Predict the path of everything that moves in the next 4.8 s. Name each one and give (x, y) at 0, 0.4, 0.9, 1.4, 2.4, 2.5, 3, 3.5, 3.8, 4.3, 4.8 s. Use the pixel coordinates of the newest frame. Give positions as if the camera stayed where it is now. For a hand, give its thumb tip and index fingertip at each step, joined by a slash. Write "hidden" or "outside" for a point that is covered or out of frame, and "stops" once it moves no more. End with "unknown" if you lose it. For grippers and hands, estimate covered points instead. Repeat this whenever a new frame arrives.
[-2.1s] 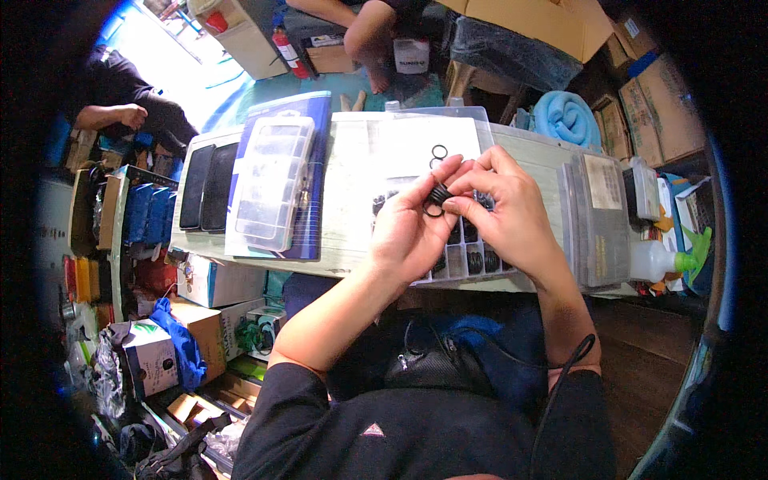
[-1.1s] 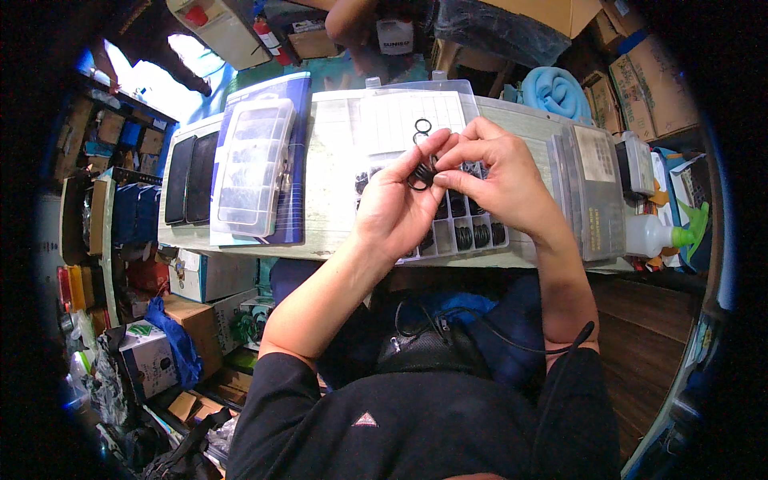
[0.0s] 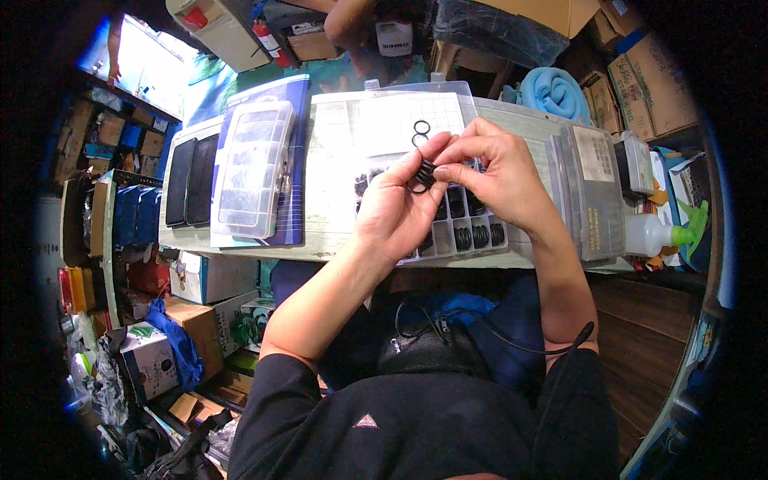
bunch of black rubber O-rings: (422, 176) (421, 171) (424, 167) (425, 170) (425, 165) (425, 163) (425, 163) (425, 161) stops
right hand: (439, 177)/(440, 160) (422, 191)/(429, 155) (430, 172)/(433, 155) (443, 168)/(438, 154) (435, 169)/(443, 150) (438, 166)/(445, 150) (436, 165)/(445, 150) (437, 162)/(450, 147) (436, 167)/(446, 149) (433, 165)/(449, 149) (424, 173)/(437, 139)

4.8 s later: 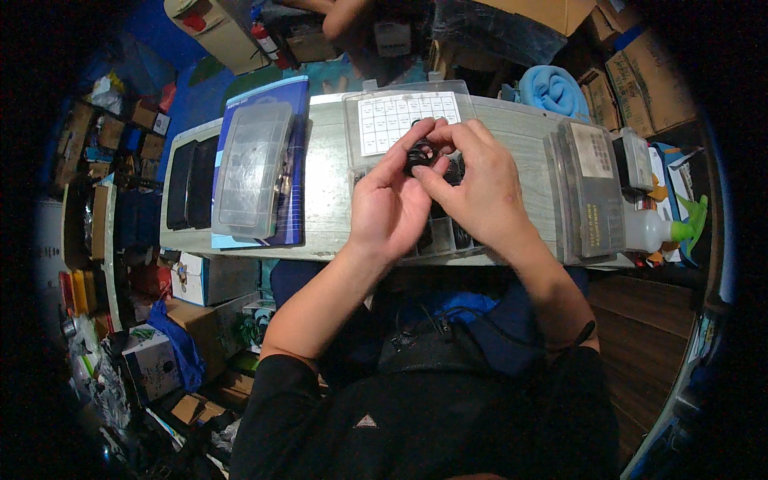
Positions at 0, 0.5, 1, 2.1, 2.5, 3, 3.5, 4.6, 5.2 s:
bunch of black rubber O-rings: (419, 156) (410, 162) (364, 147) (401, 164) (406, 166) (409, 166) (412, 169) (403, 160) (381, 150)
single black rubber O-ring: (417, 139) (417, 139) (417, 139) (407, 150) (409, 153) hidden hidden hidden (423, 108)
left hand: (397, 142)/(430, 122) (386, 140)/(415, 130) (344, 123)/(365, 111) (380, 147)/(414, 112) (386, 147)/(423, 117) (387, 146)/(421, 117) (395, 150)/(430, 122) (381, 136)/(422, 116) (362, 125)/(392, 102)
right hand: (423, 171)/(435, 138) (407, 165)/(409, 146) (436, 110)/(433, 98) (421, 141)/(420, 134) (422, 149)/(409, 140) (427, 154)/(413, 136) (433, 177)/(410, 147) (418, 166)/(408, 135) (418, 130)/(422, 106)

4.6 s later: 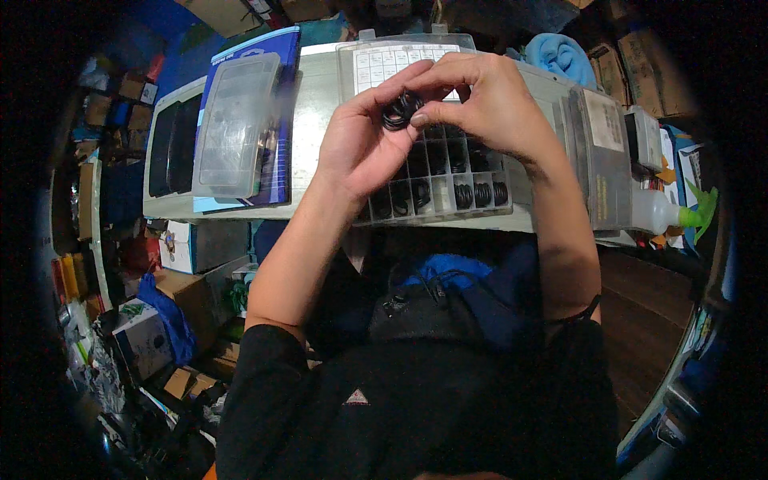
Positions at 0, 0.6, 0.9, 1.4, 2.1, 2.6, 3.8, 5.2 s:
bunch of black rubber O-rings: (401, 110) (377, 101) (355, 94) (396, 113) (424, 112) (427, 125) (426, 126) hidden
single black rubber O-ring: hidden (424, 57) (434, 77) hidden hidden hidden hidden (425, 94)
left hand: (377, 84)/(424, 65) (356, 73)/(391, 50) (331, 73)/(349, 48) (373, 84)/(397, 66) (399, 98)/(430, 80) (410, 95)/(441, 84) (375, 83)/(439, 82) (436, 194)/(448, 158)
right hand: (418, 118)/(407, 84) (418, 80)/(424, 55) (426, 90)/(439, 73) (398, 134)/(402, 97) (425, 122)/(432, 91) (429, 134)/(428, 90) (423, 138)/(440, 75) (439, 186)/(447, 135)

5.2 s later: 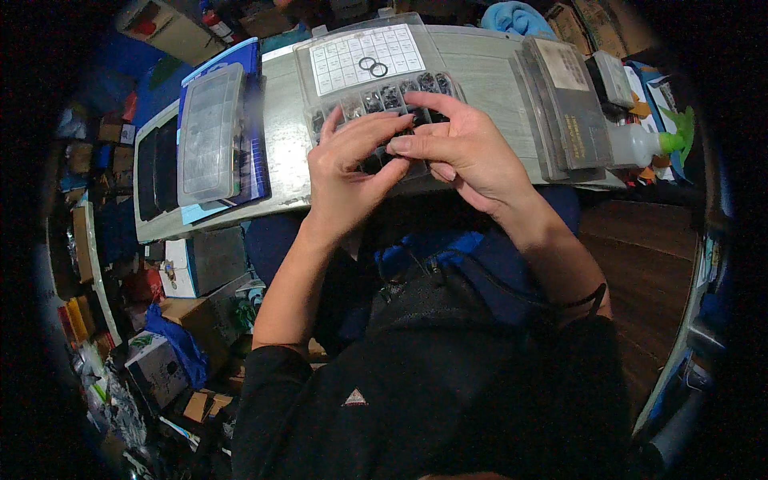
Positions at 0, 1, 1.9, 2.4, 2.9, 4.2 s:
left hand: (404, 159)/(408, 121) (397, 175)/(405, 141) (408, 176)/(404, 137) (403, 169)/(401, 134) (413, 176)/(403, 149) (396, 166)/(399, 147)
right hand: (400, 144)/(406, 103) (403, 164)/(425, 120) (418, 163)/(406, 135) (417, 163)/(406, 134) (429, 165)/(417, 143) (435, 168)/(425, 148)

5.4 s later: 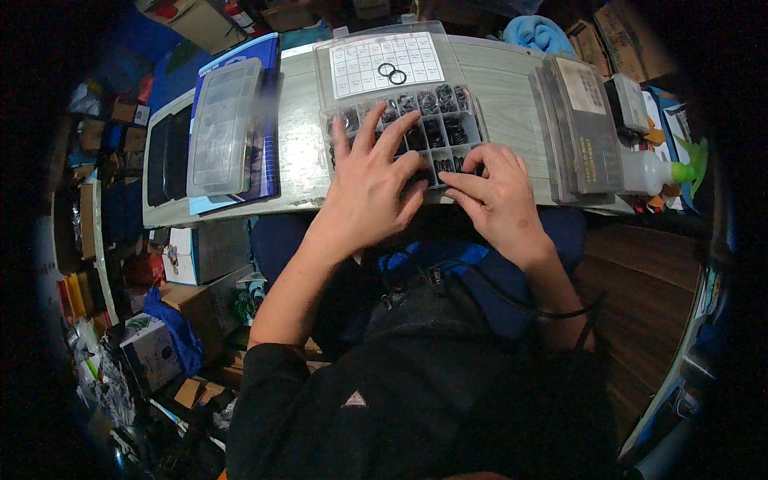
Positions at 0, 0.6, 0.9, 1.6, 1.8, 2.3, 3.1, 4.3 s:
left hand: (415, 186)/(420, 162) (406, 182)/(425, 160) (414, 179)/(429, 161) (399, 151)/(422, 145) (401, 157)/(424, 152) (410, 171)/(430, 156) (417, 174)/(427, 162) (350, 143)/(375, 135)
right hand: (455, 194)/(446, 171) (452, 196)/(447, 166) (466, 193)/(466, 164) (461, 169)/(461, 156) (453, 166)/(456, 156) (463, 166)/(460, 154) (463, 175)/(466, 165) (449, 169)/(444, 155)

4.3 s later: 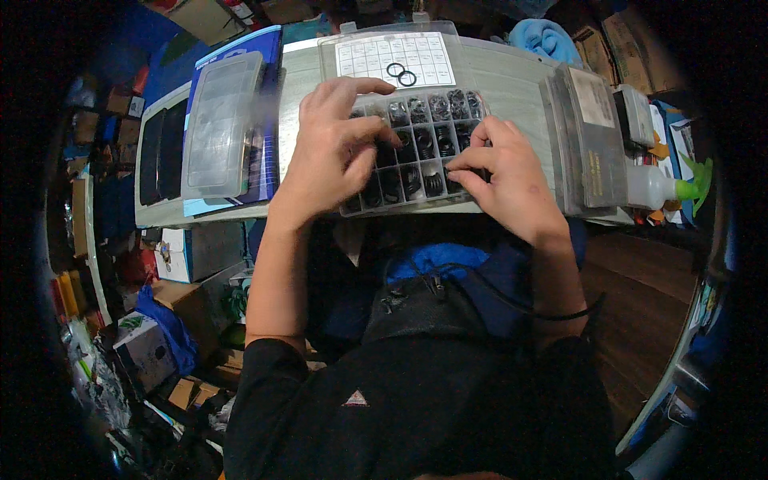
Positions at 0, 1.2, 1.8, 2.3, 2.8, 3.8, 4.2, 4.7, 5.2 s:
single black rubber O-ring: hidden hidden (414, 176) (415, 138) (409, 134) hidden hidden hidden hidden
left hand: (356, 148)/(383, 140) (377, 154)/(394, 144) (399, 172)/(396, 150) (407, 151)/(401, 139) (399, 144)/(387, 134) (393, 163)/(384, 153) stops
right hand: (458, 177)/(453, 164) (421, 182)/(421, 175) (426, 174)/(433, 167) (428, 138)/(432, 132) (427, 192)/(424, 183) (417, 172)/(419, 165) (421, 182)/(417, 171) (417, 178)/(422, 172) (417, 188)/(422, 179)

